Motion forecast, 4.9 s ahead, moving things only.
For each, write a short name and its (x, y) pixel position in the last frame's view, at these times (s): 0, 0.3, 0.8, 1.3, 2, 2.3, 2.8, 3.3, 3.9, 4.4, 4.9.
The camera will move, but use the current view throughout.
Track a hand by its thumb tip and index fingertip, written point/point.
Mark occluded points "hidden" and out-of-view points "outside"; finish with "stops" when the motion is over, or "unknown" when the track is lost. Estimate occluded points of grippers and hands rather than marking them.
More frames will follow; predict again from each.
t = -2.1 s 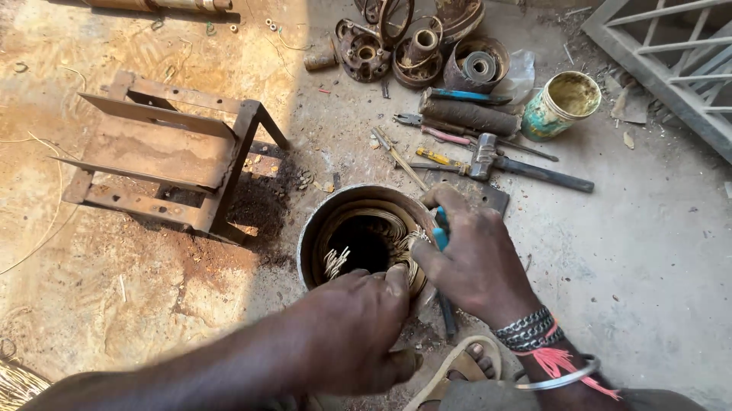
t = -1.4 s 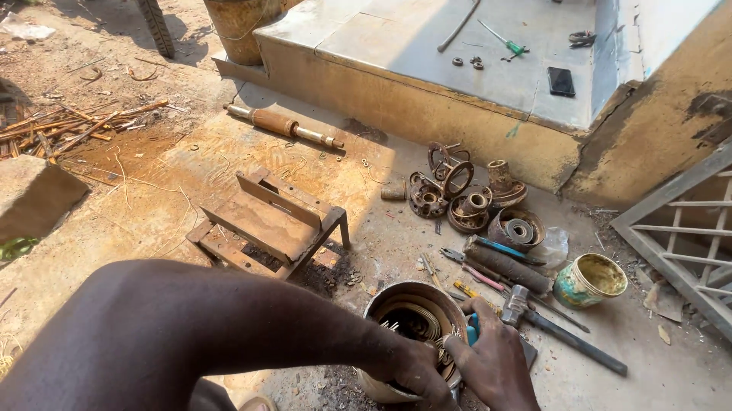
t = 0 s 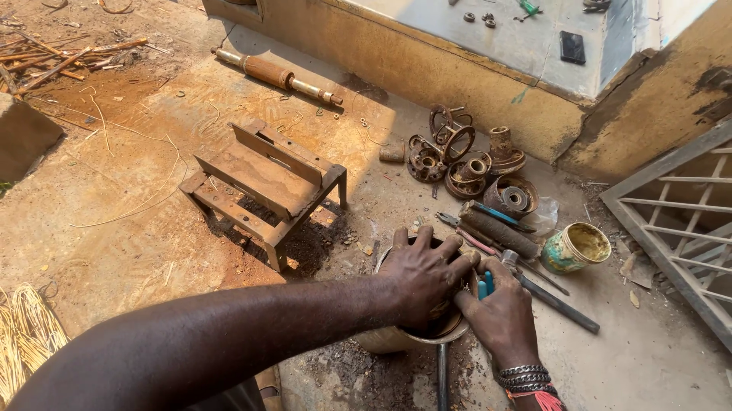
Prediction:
cylindrical metal motor housing with wire windings: (412, 308) (414, 318) (420, 361) (411, 347) (408, 324) (405, 327) (405, 335) (399, 340) (399, 340) (399, 340) (413, 341)
teal-handled wire cutters: (485, 287) (487, 280) (486, 291) (485, 289) (554, 310) (491, 296) (454, 288) (461, 291) (441, 285) (447, 266) (525, 270)
left hand: (436, 330)/(472, 256) (463, 330)/(486, 245) (462, 320)/(462, 254) (443, 294)/(466, 249) (418, 280)/(463, 240) (415, 290)/(451, 230) (422, 278)/(431, 240) (464, 260)/(473, 248) (443, 237)/(438, 213) (437, 223)/(426, 206) (429, 317)/(445, 269)
right hand: (460, 293)/(479, 272) (467, 288)/(482, 263) (479, 300)/(482, 274) (463, 296)/(481, 282) (617, 262)/(615, 288) (503, 293)/(516, 260) (454, 306)/(461, 249) (471, 284)/(467, 270) (456, 305)/(449, 282) (448, 243)/(443, 218) (473, 263)/(488, 261)

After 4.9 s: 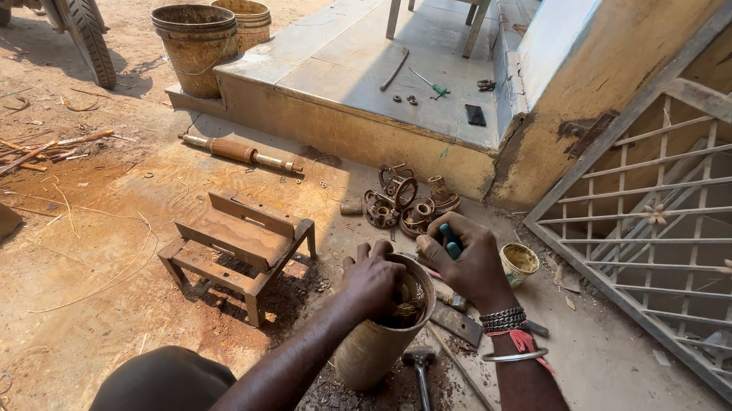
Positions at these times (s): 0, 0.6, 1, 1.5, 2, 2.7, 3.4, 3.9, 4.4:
cylindrical metal motor housing with wire windings: (385, 324) (376, 329) (374, 330) (380, 327) (378, 328) (382, 322) (370, 332) stops
teal-handled wire cutters: (450, 243) (405, 285) (404, 286) (404, 284) (408, 281) (466, 274) (416, 271) (414, 281) (408, 292)
left hand: (396, 311)/(402, 273) (395, 293)/(388, 277) (389, 288)/(384, 280) (389, 294)/(384, 282) (389, 294)/(382, 293) (377, 283)/(370, 278) (405, 259)/(415, 239) (406, 244)/(402, 232) (410, 240)/(408, 228)
right hand: (415, 244)/(426, 244) (407, 304)/(406, 263) (403, 304)/(408, 267) (415, 289)/(404, 261) (413, 289)/(411, 269) (482, 233)/(498, 241) (412, 262)/(412, 244) (405, 295)/(418, 294) (396, 280)/(423, 238)

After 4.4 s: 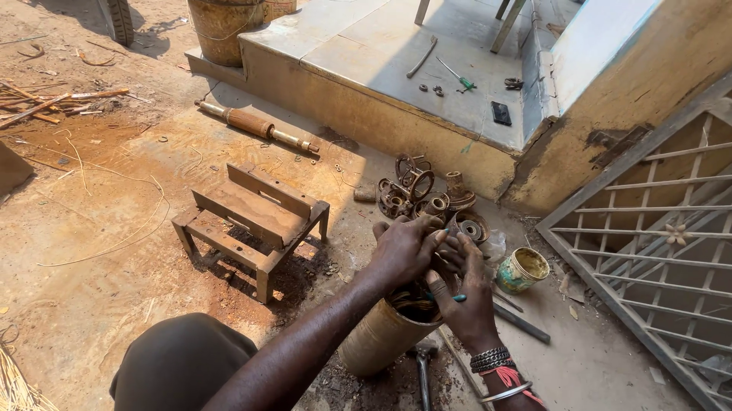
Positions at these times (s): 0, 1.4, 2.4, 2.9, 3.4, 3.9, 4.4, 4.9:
cylindrical metal motor housing with wire windings: (391, 320) (407, 318) (408, 322) (405, 317) (405, 315) (401, 319) (398, 315) (402, 313)
teal-handled wire cutters: (437, 285) (452, 289) (463, 287) (467, 288) (479, 327) (476, 322) (472, 328) (504, 309)
left hand: (443, 234)/(439, 221) (393, 289)/(413, 255) (418, 310)/(467, 269) (441, 271)/(445, 261) (406, 306)/(428, 246) (413, 307)/(450, 256) (410, 285)/(425, 249) (415, 293)/(434, 248)
right hand: (429, 273)/(458, 233) (440, 291)/(452, 263) (439, 289)/(451, 272) (441, 285)/(448, 275) (452, 289)/(452, 288) (446, 285)/(449, 287) (449, 284)/(447, 288) (490, 279)/(504, 243)

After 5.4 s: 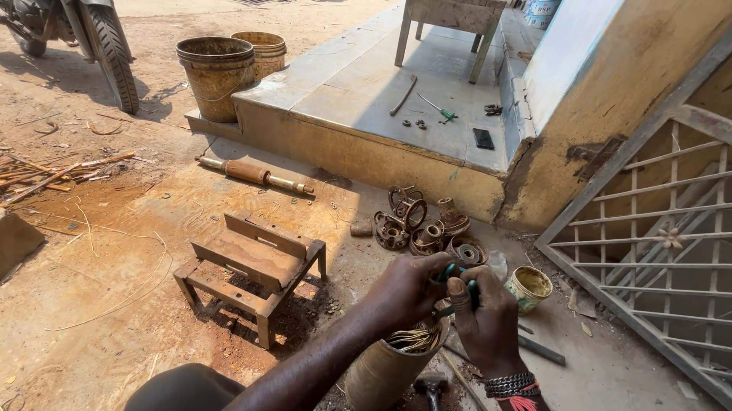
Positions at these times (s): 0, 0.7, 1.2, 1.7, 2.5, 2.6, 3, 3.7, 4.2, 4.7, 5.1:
cylindrical metal motor housing with wire windings: (391, 356) (391, 356) (391, 356) (391, 356) (391, 356) (391, 356) (391, 339) (394, 340) (389, 338) stops
teal-handled wire cutters: (457, 288) (418, 292) (420, 296) (413, 293) (432, 276) (453, 266) (452, 311) (458, 317) (458, 315) (462, 318) (469, 335)
left hand: (455, 285)/(460, 271) (423, 253)/(417, 230) (427, 264)/(423, 243) (420, 267)/(413, 246) (447, 307)/(425, 241) (437, 303)/(429, 237) (400, 335)/(410, 264) (384, 303)/(411, 259) (378, 299)/(389, 254) (414, 306)/(446, 277) (436, 282)/(443, 277)
right hand: (448, 275)/(463, 275) (435, 315)/(447, 319) (432, 310)/(444, 314) (418, 309)/(429, 310) (410, 260)/(421, 254) (429, 249)/(444, 240) (428, 311)/(434, 281) (432, 311)/(438, 287) stops

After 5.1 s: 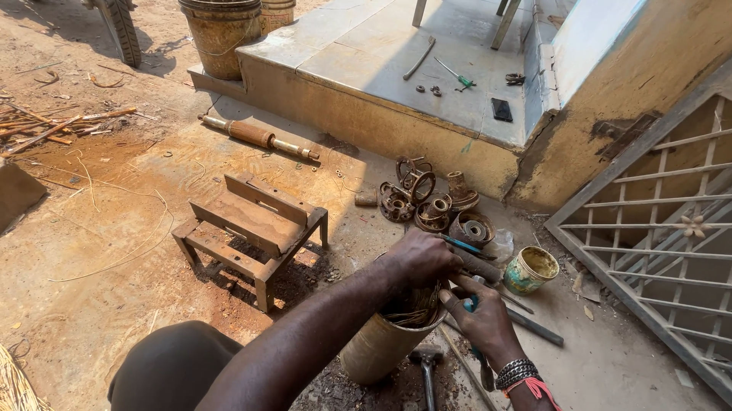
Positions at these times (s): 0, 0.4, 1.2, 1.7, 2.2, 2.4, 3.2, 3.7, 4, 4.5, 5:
teal-handled wire cutters: (476, 325) (477, 332) (475, 335) (475, 337) (473, 337) (474, 337) (500, 276) (446, 282) (428, 273) (423, 286) (423, 281)
left hand: (445, 269)/(453, 264) (404, 316)/(440, 252) (406, 311)/(434, 253) (409, 301)/(438, 257) (409, 294)/(438, 255) (409, 288)/(437, 256) (406, 291)/(436, 248) (433, 290)/(449, 263) (429, 256)/(430, 248) (428, 265)/(427, 249) (419, 266)/(423, 268)
right hand: (439, 298)/(449, 279) (439, 297)/(446, 278) (442, 296)/(448, 276) (441, 296)/(448, 279) (441, 298)/(448, 279) (442, 298)/(448, 279) (531, 238)/(553, 234) (464, 259)/(468, 245) (459, 291)/(481, 242) (444, 304)/(462, 253) (419, 277)/(441, 225)

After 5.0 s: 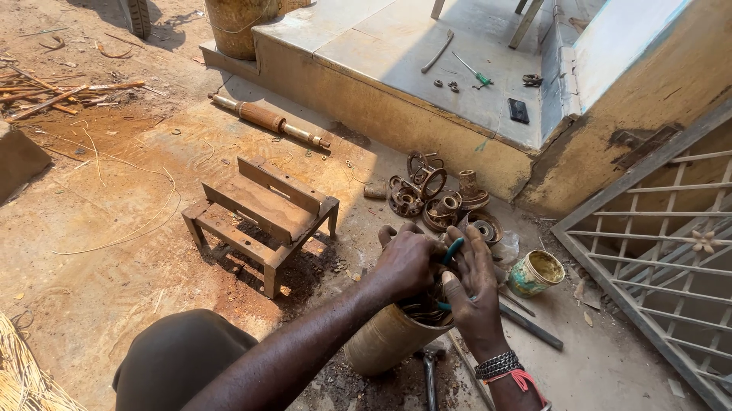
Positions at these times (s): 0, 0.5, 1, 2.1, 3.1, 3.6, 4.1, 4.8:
cylindrical metal motor housing with wire windings: (400, 325) (412, 310) (413, 319) (424, 311) (410, 325) (412, 328) (411, 325) (416, 313)
teal-handled wire cutters: (446, 280) (466, 280) (529, 301) (499, 314) stops
left hand: (440, 264)/(443, 266) (425, 259)/(427, 228) (426, 299)/(455, 251) (420, 301)/(430, 246) (460, 275)/(463, 274) (438, 304)/(469, 279) (444, 289)/(463, 274) (431, 306)/(420, 306)
right hand: (446, 276)/(471, 225) (516, 233)/(500, 259) (493, 283)/(499, 285) (460, 301)/(470, 286) (462, 307)/(472, 284) (460, 307)/(472, 287) stops

